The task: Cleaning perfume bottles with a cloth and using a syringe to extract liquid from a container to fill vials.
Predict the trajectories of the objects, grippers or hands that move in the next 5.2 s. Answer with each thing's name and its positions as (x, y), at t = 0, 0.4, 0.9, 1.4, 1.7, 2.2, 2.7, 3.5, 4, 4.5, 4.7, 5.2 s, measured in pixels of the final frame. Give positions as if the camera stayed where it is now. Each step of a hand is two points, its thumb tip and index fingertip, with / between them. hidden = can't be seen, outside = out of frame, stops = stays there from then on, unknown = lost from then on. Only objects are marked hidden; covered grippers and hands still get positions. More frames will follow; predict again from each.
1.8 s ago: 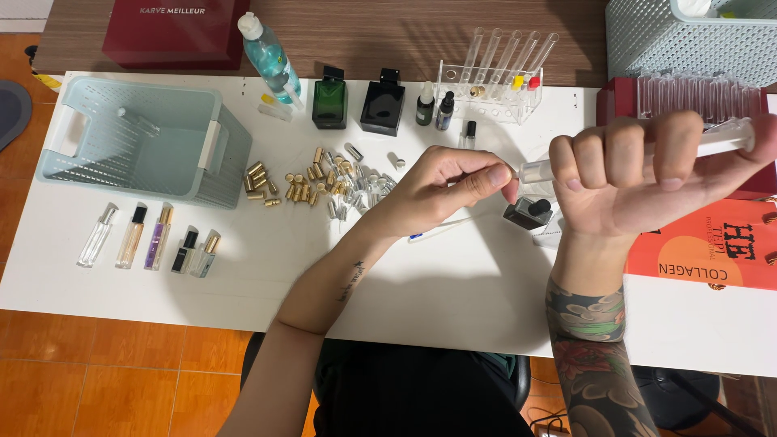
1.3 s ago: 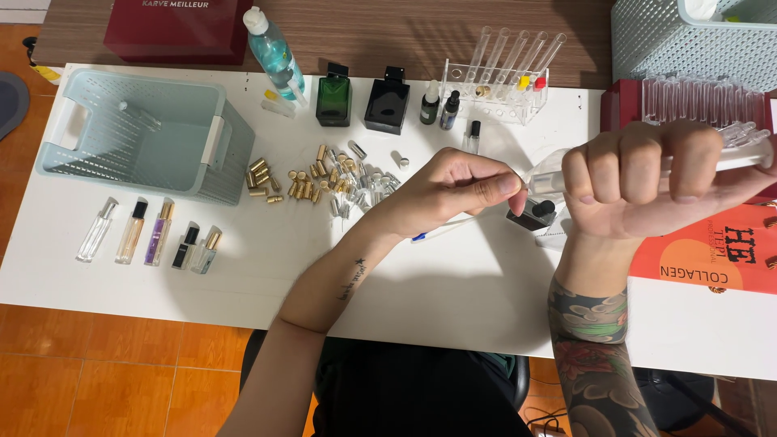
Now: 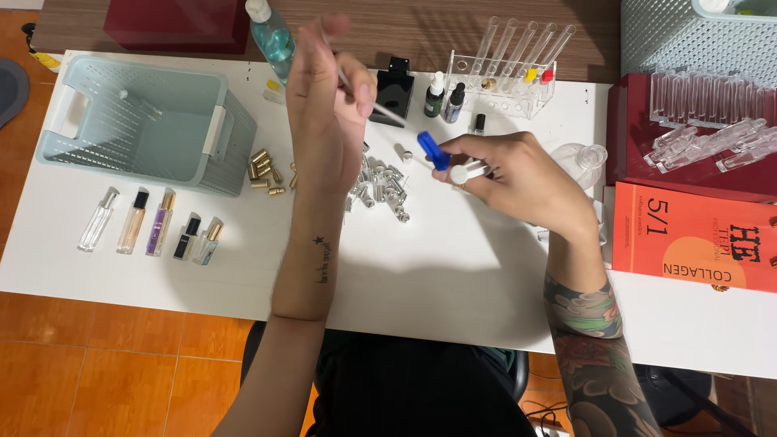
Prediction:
plastic syringe: (471, 171) (497, 167) (502, 150) (524, 174) (728, 178) (744, 149) (669, 130) (678, 134) (738, 146) (762, 143) (773, 142) outside
clear tube with blue clamp: (432, 151) (451, 135) (453, 135) (481, 183) (460, 278) (454, 180) (442, 172) (467, 163) stops
clear glass vial: hidden hidden hidden hidden hidden hidden hidden hidden hidden hidden outside (735, 105)
left hand: (308, 45)/(350, 40) (438, 112)/(451, 101) (445, 122)/(448, 116) (464, 160)/(470, 155) (447, 225)/(455, 222) (463, 170)/(469, 167) (449, 163)/(454, 152) (356, 71)/(351, 131) (329, 83)/(341, 135) (330, 97)/(347, 134) (383, 91)/(390, 104) (507, 164)/(499, 125)
right hand: (444, 184)/(438, 150) (458, 169)/(454, 147) (456, 159)/(458, 146) (477, 178)/(488, 168) (687, 164)/(680, 166) outside/(769, 172) outside/(710, 160) (758, 107)/(716, 154) outside outside outside (740, 129)/(776, 120)

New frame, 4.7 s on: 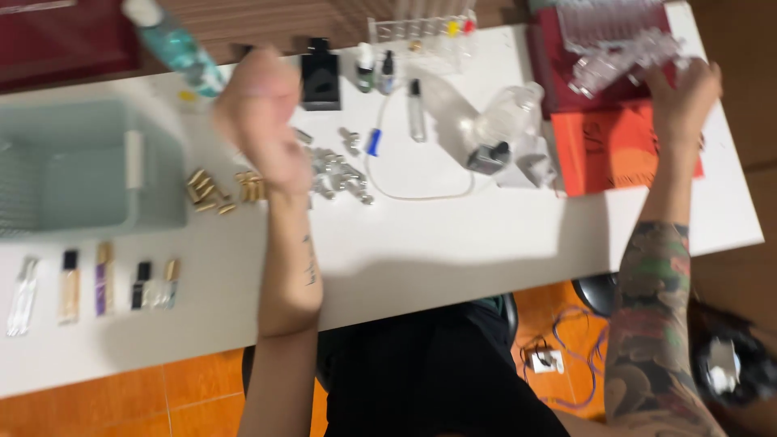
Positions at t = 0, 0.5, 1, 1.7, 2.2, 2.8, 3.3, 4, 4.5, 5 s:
plastic syringe: (636, 64) (659, 55) (488, 113) (545, 35) (530, 26) (520, 33) (510, 44) (494, 64) (494, 63) (490, 71)
clear glass vial: (656, 63) (596, 41) (404, 122) (422, 104) (445, 104) (455, 108) (451, 111) (417, 139) (418, 129) (401, 119)
left hand: (267, 93)/(283, 105) (418, 141)/(399, 103) (431, 144)/(438, 81) (424, 119)/(420, 87) (440, 142)/(432, 97) (446, 149)/(439, 104) (446, 149)/(438, 105) (440, 158)/(437, 112) (442, 155)/(438, 111) (426, 149)/(425, 115)
right hand: (655, 83)/(676, 86) (610, 59)/(634, 44) (438, 128)/(455, 90) (526, 29)/outside (530, 19)/outside (516, 34)/outside (516, 33)/outside (518, 27)/(543, 14) (511, 32)/(539, 14) (488, 63)/(513, 30)

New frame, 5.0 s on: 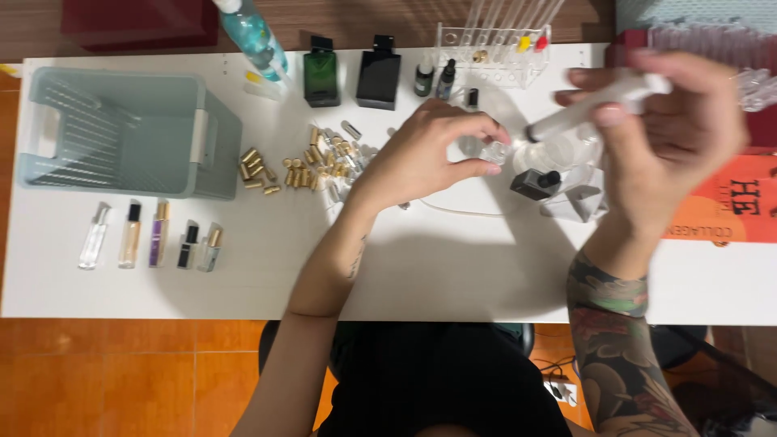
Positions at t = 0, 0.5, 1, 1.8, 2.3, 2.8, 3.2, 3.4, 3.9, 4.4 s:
plastic syringe: (592, 107) (664, 110) (679, 76) (694, 59) (684, 76) (658, 100) (609, 101) (621, 82) (579, 97) (551, 106)
clear tube with blue clamp: (425, 204) (425, 204) (425, 204) (398, 156) (429, 160) (419, 156) (412, 162) (421, 146) (408, 147) (403, 151)
clear glass vial: (488, 149) (424, 151) (425, 149) (446, 157) stops
left hand: (498, 170)/(505, 136) (453, 162)/(462, 143) (448, 157)/(461, 147) (418, 116)/(420, 78) (471, 107)/(484, 92) (457, 91)/(478, 79) (466, 91)/(487, 80) (468, 92)/(473, 77) (455, 80)/(465, 60) (457, 86)/(469, 64)
right hand: (593, 98)/(632, 67) (723, 119)/(700, 90) (741, 72)/(727, 44) (760, 43)/outside (767, 54)/outside (711, 87)/(687, 80) (611, 97)/(619, 57) (632, 82)/(621, 56) (547, 103)/(577, 73) (522, 112)/(538, 80)

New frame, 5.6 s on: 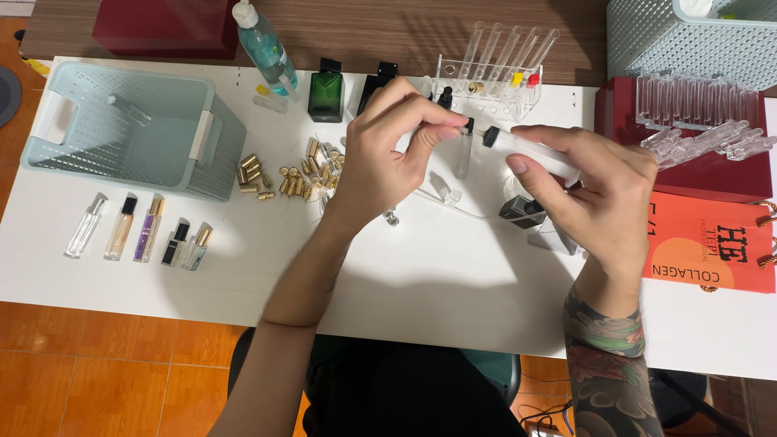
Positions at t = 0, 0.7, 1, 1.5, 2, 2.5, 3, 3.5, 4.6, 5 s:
plastic syringe: (537, 154) (520, 161) (508, 168) (608, 180) (637, 180) (653, 197) (598, 203) (491, 175) (453, 186) (452, 185)
clear tube with blue clamp: (416, 187) (427, 190) (430, 194) (414, 170) (444, 188) (458, 202) (422, 191) (377, 163) (384, 117) (385, 115)
left hand: (448, 125)/(456, 120) (424, 123)/(450, 126) (419, 136)/(446, 131) (449, 161)/(453, 145) (457, 174)/(466, 174) (469, 244)/(500, 175) (522, 266)/(541, 212) (454, 164)/(492, 168) (412, 132)/(441, 154) (407, 125)/(438, 150)
right hand: (512, 156)/(528, 138) (497, 164)/(514, 146) (487, 174)/(504, 156) (588, 171)/(605, 160) (621, 167)/(634, 157) (648, 195)/(650, 174) (582, 199)/(600, 176) (508, 193)/(536, 173) (465, 225)/(473, 228) (467, 238)/(473, 240)

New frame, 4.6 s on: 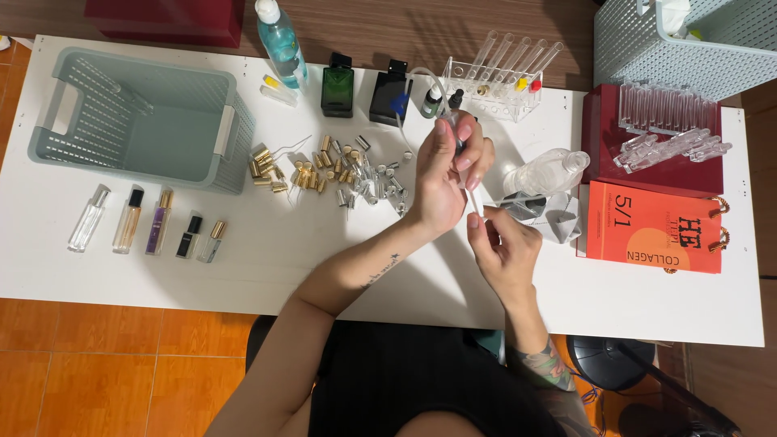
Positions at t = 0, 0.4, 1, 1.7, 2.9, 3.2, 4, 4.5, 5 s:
plastic syringe: (467, 176) (466, 175) (473, 176) (487, 179) (708, 209) (648, 137) (608, 172) (602, 170) (599, 170)
clear tube with blue clamp: (399, 104) (401, 103) (408, 94) (417, 96) (492, 278) (490, 265) (452, 229) (456, 231) (453, 236)
left hand: (436, 122)/(462, 145) (433, 115)/(461, 141) (445, 116)/(472, 143) (461, 119)/(491, 143) (513, 265)/(551, 245) (523, 199)/(545, 164) (506, 177)/(498, 169) (513, 181)/(507, 172) (506, 181)/(511, 177)
right hand: (473, 213)/(479, 217) (473, 227)/(478, 228) (480, 231)/(484, 234) (490, 235)/(492, 238) (742, 231)/(725, 201) (637, 143)/(635, 140) (741, 193)/(602, 195) (708, 173)/(623, 190) (708, 168)/(620, 192)

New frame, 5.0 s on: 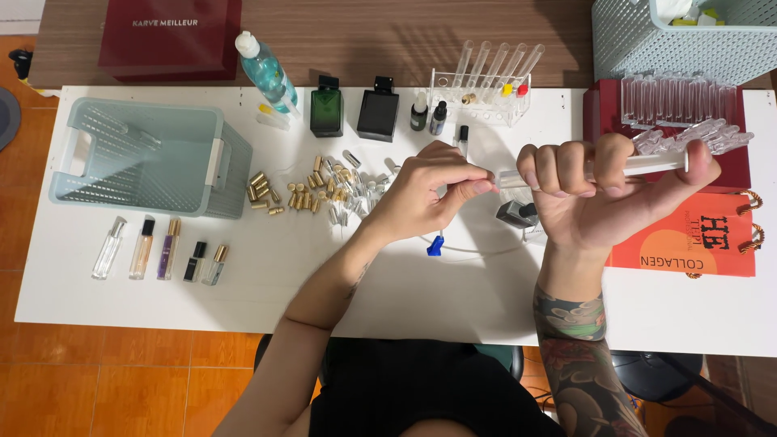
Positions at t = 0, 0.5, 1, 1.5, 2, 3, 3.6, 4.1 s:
plastic syringe: (590, 170) (587, 196) (590, 208) (597, 208) (639, 216) (479, 227) (491, 225) (496, 218)
clear tube with blue clamp: (436, 246) (434, 259) (434, 270) (435, 278) (414, 231) (450, 203) (453, 199) (459, 202)
left hand: (485, 189)/(491, 184) (486, 207)/(489, 207) (482, 222)/(488, 226) (484, 223)/(487, 236) (435, 161)/(448, 168) (448, 208)/(462, 169) (444, 184)/(456, 168) (449, 193)/(465, 181)
right hand: (711, 161)/(611, 192) (708, 187)/(608, 214) (718, 192)/(611, 227) (721, 188)/(618, 223) (773, 248)/(640, 246) (469, 229)/(458, 207) (461, 228)/(460, 199) (466, 215)/(468, 209)

